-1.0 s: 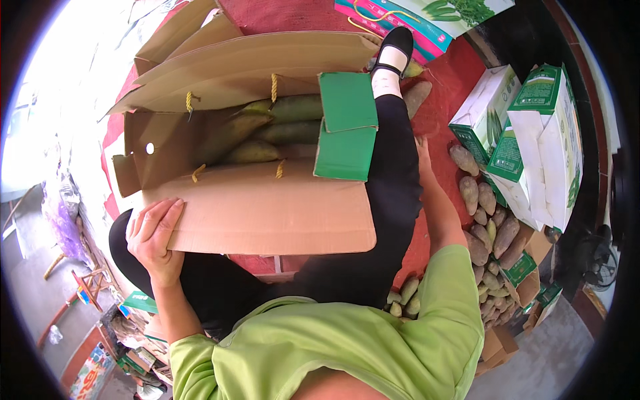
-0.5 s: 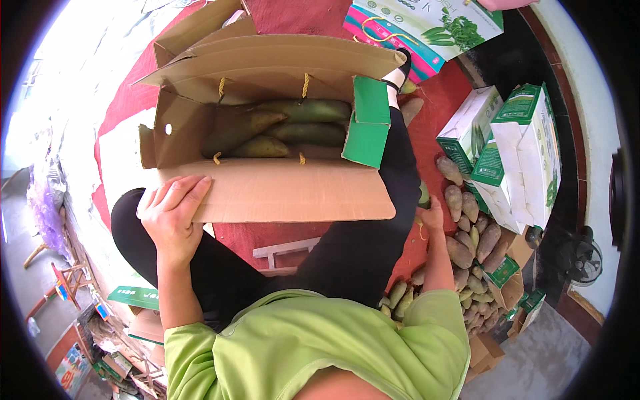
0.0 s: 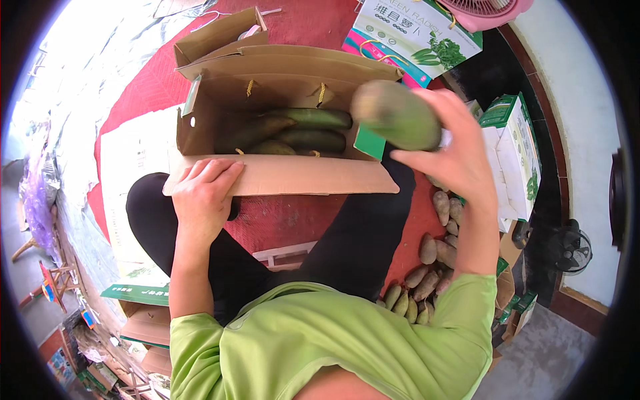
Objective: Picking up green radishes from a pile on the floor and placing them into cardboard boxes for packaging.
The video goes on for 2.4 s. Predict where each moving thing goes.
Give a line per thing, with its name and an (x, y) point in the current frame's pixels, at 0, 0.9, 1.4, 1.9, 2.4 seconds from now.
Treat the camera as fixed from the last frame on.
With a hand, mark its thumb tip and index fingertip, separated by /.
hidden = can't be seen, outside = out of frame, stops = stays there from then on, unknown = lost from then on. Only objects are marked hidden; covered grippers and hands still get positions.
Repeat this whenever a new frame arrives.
open cardboard box with green flaps: (285, 122) (293, 117) (296, 101) (291, 108) (289, 112)
green radish: (397, 115) (319, 124) hidden hidden hidden
left hand: (225, 183)/(239, 164) (227, 178)/(241, 160) (209, 166)/(222, 149) (205, 156)/(205, 142) (203, 154)/(204, 140)
right hand: (403, 153)/(413, 99) (433, 141)/(434, 129) (360, 272)/(362, 273) (374, 310)/(373, 310) (359, 302)/(358, 310)

